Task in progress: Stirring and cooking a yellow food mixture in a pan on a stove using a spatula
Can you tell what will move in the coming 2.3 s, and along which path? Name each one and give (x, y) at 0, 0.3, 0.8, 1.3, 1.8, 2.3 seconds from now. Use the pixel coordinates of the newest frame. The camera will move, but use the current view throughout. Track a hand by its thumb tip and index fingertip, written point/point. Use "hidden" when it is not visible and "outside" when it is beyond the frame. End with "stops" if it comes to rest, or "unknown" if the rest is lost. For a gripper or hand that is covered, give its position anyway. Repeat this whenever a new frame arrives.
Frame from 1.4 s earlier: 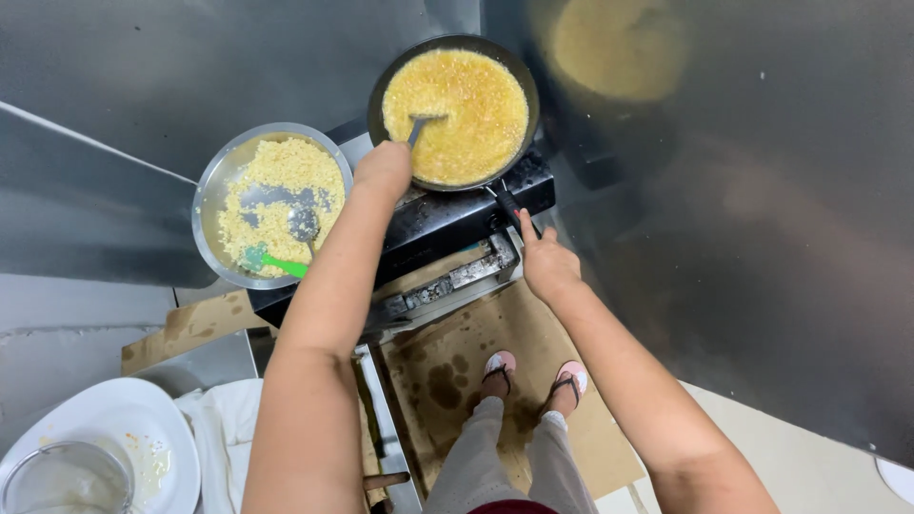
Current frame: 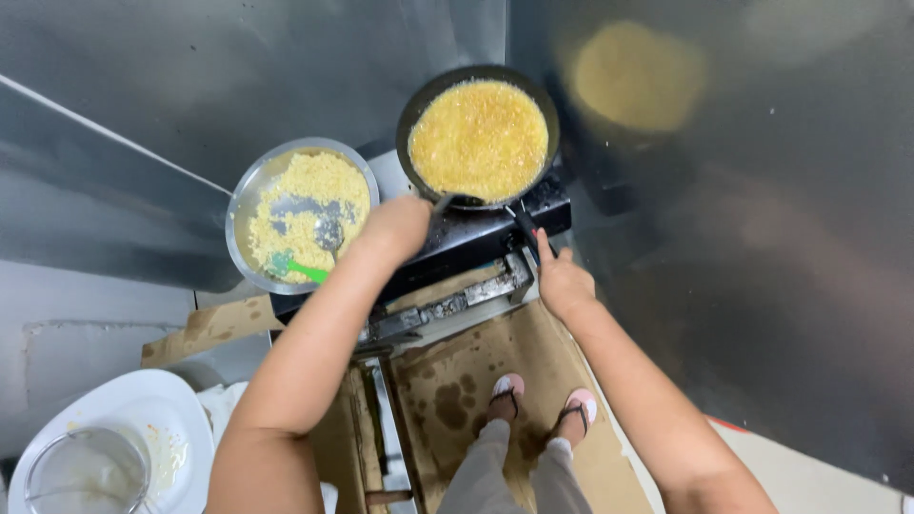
gray spatula: (446, 201) (456, 174) (468, 128) (487, 177) (440, 192) (472, 166)
left hand: (414, 215)/(421, 224) (436, 204)/(442, 211) (461, 166)/(461, 169) (466, 215)/(473, 221) (410, 204)/(414, 214) (443, 200)/(457, 200)

